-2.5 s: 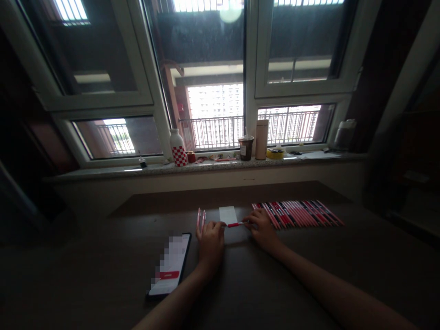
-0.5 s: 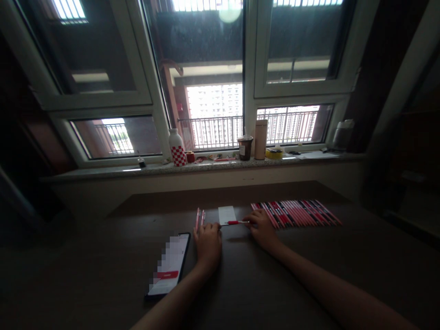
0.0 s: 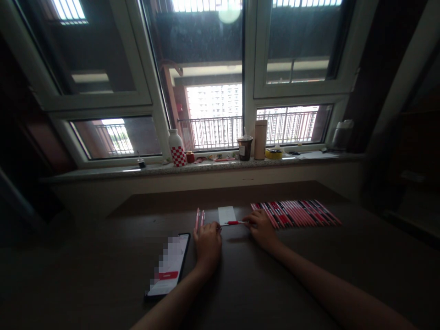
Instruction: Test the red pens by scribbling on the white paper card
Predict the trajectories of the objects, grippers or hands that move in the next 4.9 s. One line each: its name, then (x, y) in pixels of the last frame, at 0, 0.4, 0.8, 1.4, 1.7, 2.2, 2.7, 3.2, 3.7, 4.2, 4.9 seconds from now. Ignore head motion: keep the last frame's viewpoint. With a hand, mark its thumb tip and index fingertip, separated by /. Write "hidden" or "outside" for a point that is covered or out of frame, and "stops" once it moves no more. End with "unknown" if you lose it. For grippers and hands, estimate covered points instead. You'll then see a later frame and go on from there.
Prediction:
right hand: (247, 222)/(242, 222) (246, 223)/(242, 223) (246, 223)/(241, 223) (245, 224)/(240, 224) (245, 224)/(240, 224) (244, 225)/(239, 223) (242, 226)/(238, 224) (242, 225)/(237, 223) (241, 224)/(238, 225) (240, 225)/(239, 226) (239, 228)/(239, 223)

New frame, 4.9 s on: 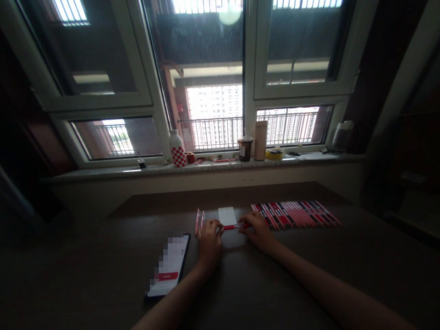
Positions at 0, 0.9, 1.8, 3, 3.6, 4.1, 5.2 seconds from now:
red pen: (236, 226) (236, 227) (237, 227) (237, 227) (235, 225) (246, 219) (251, 218)
right hand: (240, 228)/(239, 223) (239, 229)/(239, 224) (239, 226)/(240, 226) (240, 227)/(238, 227) (239, 227)/(242, 224) (248, 209)/(249, 211) (262, 200)/(258, 212)

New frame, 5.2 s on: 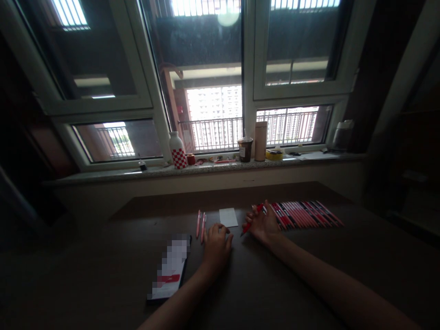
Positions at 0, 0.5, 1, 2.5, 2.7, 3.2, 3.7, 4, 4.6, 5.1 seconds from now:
white paper card: (228, 217) (228, 217) (228, 217) (228, 217) (228, 217) (228, 222) (230, 224) (234, 228) (236, 232) (236, 232)
right hand: (264, 201)/(259, 213) (264, 200)/(259, 213) (263, 201)/(260, 214) (262, 201)/(259, 213) (258, 202)/(257, 210) (250, 209)/(255, 210) (244, 215)/(241, 216) (241, 222)/(242, 220) (240, 228)/(238, 228) (237, 232)/(237, 233)

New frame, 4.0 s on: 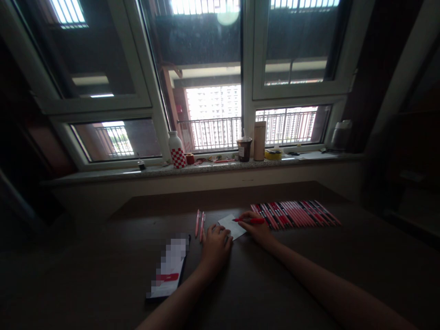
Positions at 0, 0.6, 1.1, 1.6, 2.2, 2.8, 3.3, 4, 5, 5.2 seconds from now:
right hand: (240, 222)/(241, 220) (238, 228)/(236, 227) (236, 231)/(236, 232) (236, 232)/(235, 233) (238, 231)/(237, 232) (239, 229)/(237, 229) (240, 221)/(238, 221) (244, 218)/(247, 204) (243, 221)/(252, 200) (242, 221)/(245, 207)

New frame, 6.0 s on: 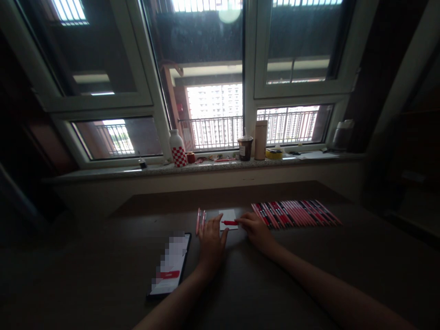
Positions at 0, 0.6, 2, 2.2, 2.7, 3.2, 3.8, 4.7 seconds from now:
red pen: (238, 224) (237, 228) (253, 213) stops
left hand: (225, 228)/(223, 215) (225, 227)/(227, 226) (228, 234)/(225, 221) (228, 234)/(226, 222) (228, 235)/(226, 223) (229, 236)/(228, 225) (231, 237)/(232, 230) (227, 234)/(218, 223)
right hand: (243, 225)/(233, 221) (241, 228)/(233, 224) (254, 216)/(255, 216) stops

